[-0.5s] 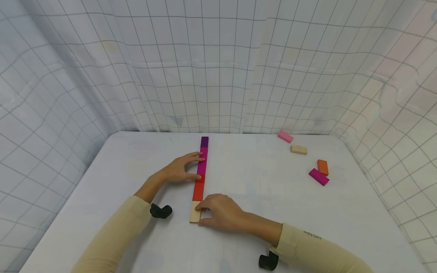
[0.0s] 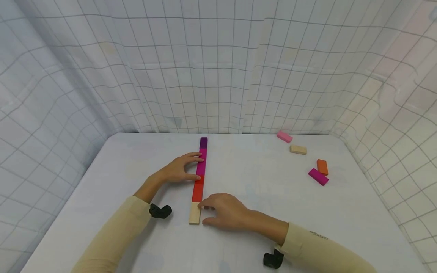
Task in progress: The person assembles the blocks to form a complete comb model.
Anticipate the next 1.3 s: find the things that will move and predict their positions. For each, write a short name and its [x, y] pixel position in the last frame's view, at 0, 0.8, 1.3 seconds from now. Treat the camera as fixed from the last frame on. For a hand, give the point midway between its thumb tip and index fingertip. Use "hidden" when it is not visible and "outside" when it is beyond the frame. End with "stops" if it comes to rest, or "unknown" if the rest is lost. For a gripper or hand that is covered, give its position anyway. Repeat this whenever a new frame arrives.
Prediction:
left hand: [192, 169] [191, 148] [191, 149]
right hand: [191, 214] [250, 173] [292, 166]

